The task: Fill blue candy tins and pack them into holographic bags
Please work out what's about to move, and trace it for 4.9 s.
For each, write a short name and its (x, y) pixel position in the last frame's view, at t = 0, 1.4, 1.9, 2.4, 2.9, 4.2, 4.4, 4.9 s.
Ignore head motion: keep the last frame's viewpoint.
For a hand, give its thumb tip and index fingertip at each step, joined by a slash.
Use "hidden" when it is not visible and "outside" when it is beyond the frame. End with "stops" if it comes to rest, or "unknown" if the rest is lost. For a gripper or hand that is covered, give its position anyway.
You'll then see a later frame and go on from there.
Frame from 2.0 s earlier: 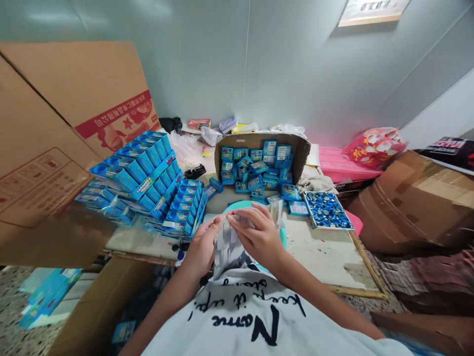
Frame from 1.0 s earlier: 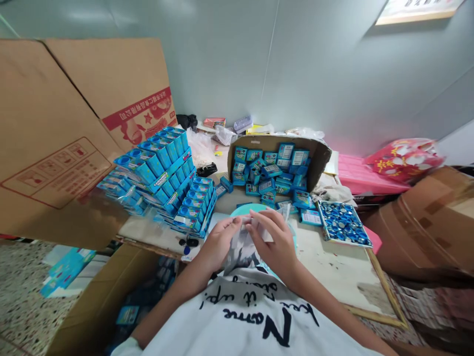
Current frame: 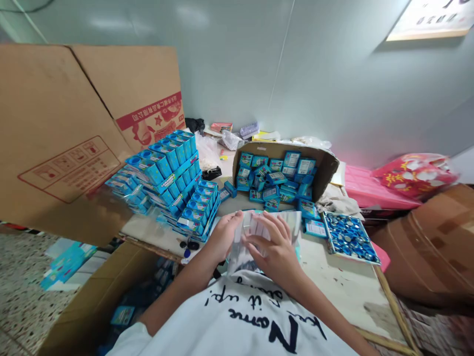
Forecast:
holographic sticker sheet: (256, 237) (237, 233) stops
holographic sticker strip: hidden (239, 234) (235, 231) (198, 217) (184, 210) (191, 216) stops
right hand: (251, 243)/(246, 240) (253, 230)/(254, 234) (250, 228)/(251, 232) (213, 213)/(216, 219) (200, 210)/(203, 216) (201, 213)/(206, 214) (204, 212)/(212, 206) (202, 209)/(207, 205)

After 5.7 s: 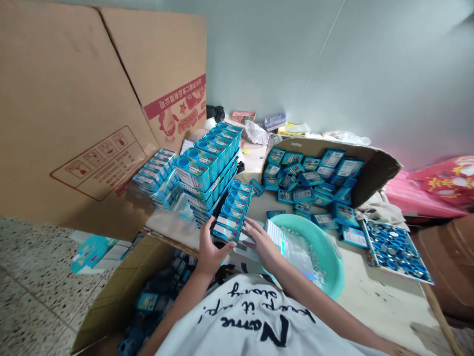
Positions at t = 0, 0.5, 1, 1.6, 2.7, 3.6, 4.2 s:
holographic sticker sheet: (290, 249) (288, 253) (290, 255) (304, 261) (332, 260) (317, 267) (315, 257)
display tray of blue candy tins: (233, 212) (238, 213) (243, 213) stops
left hand: (233, 242)/(214, 219) (226, 239)/(216, 231) (228, 289)/(231, 285) (288, 269)/(296, 264) (326, 262)/(345, 261) (329, 263)/(341, 248) (314, 270)/(322, 264)
right hand: (247, 225)/(243, 218) (293, 242)/(291, 236) (287, 246)/(283, 229) (315, 245)/(310, 244) (360, 259)/(350, 242) (337, 256)/(325, 247) (353, 261)/(336, 243)

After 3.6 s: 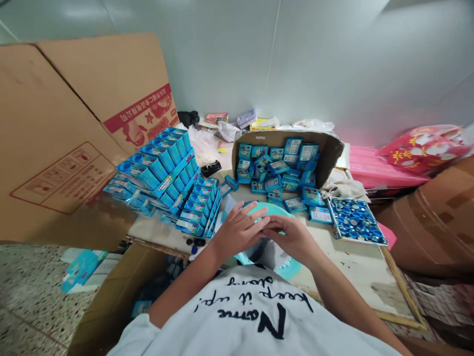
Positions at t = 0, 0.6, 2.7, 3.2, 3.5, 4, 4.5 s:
holographic sticker sheet: (258, 242) (260, 235) (254, 228) stops
display tray of blue candy tins: (199, 207) (199, 207) (201, 212) (199, 210) (197, 214) (194, 220) (194, 220)
holographic sticker strip: (190, 218) (190, 218) (199, 223) (197, 223) (195, 227) (191, 233) (191, 233)
holographic sticker strip: hidden hidden (199, 212) (194, 214) (190, 217) (183, 218) (187, 220)
left hand: (260, 236)/(267, 222) (253, 245)/(257, 238) (187, 208)/(185, 210) (191, 208)/(188, 213) (182, 214)/(179, 219) (164, 215)/(163, 218) (169, 216)/(169, 221)
right hand: (262, 229)/(259, 223) (268, 230)/(265, 218) (214, 209)/(206, 220) (210, 201)/(197, 214) unknown

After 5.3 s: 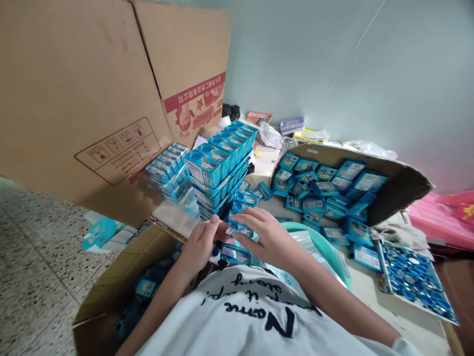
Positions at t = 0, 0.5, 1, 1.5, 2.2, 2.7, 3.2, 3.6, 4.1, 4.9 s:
holographic sticker sheet: (311, 252) (311, 252) (311, 252) (311, 252) (311, 252) (305, 260) (303, 263) (330, 253) (364, 293) (309, 287)
left hand: (219, 217)/(227, 231) (214, 214)/(231, 232) (229, 224)/(229, 222) (227, 222)/(226, 217) (229, 223)/(228, 218) (215, 231)/(212, 229) (218, 243)/(216, 239) (314, 266)/(337, 264) (369, 274)/(406, 275) (287, 245)/(270, 212)
right hand: (236, 234)/(229, 221) (231, 234)/(229, 241) (238, 218)/(241, 222) (242, 224)/(250, 223) (242, 227)/(245, 220) (322, 257)/(333, 253) (343, 294)/(345, 284) (361, 278)/(352, 275) (464, 322)/(449, 314) (355, 278)/(360, 262)

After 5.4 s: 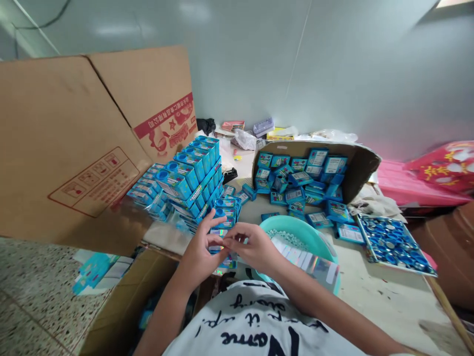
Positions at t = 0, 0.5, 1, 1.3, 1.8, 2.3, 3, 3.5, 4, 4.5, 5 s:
holographic sticker sheet: (307, 265) (307, 265) (307, 265) (307, 265) (307, 265) (295, 267) (298, 246) (309, 253) (299, 259) (257, 254) (257, 254)
holographic sticker strip: (225, 240) (213, 221) (214, 217) (215, 218) (219, 219) (221, 223) stops
holographic sticker strip: hidden hidden hidden hidden hidden hidden hidden hidden (259, 232) (247, 240) (225, 224)
left hand: (229, 245)/(213, 210) (210, 224)/(212, 231) (207, 216)/(212, 223) (207, 216)/(213, 222) (212, 217)/(213, 216) unknown
right hand: (224, 239)/(223, 245) (219, 216)/(222, 219) (220, 215)/(222, 218) (222, 216)/(223, 219) (230, 217)/(235, 218) (334, 268)/(339, 265) (326, 247)/(320, 243) (345, 232)/(342, 237) (348, 257)/(350, 253) (254, 237)/(249, 230) (227, 217)/(230, 220)

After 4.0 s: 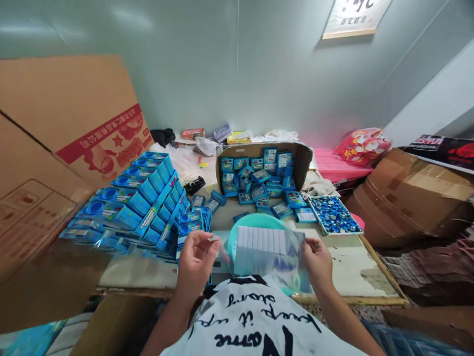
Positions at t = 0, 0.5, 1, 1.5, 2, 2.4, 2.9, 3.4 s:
holographic sticker sheet: (268, 255) (223, 268) stops
holographic sticker strip: (220, 245) (209, 257) (186, 246) (179, 233) (184, 232) (182, 239) stops
left hand: (217, 243)/(209, 240) (207, 259)/(187, 227) (185, 248)/(189, 249) (175, 235)/(176, 229) (176, 233)/(179, 230) (174, 242)/(175, 239) (167, 240)/(169, 236) (172, 239)/(172, 239)
right hand: (303, 242)/(305, 238) (215, 252)/(211, 245) (185, 238)/(191, 240) (185, 223)/(195, 224) (190, 223)/(191, 212) (190, 229)/(187, 219) (186, 227)/(181, 224) (185, 230)/(181, 230)

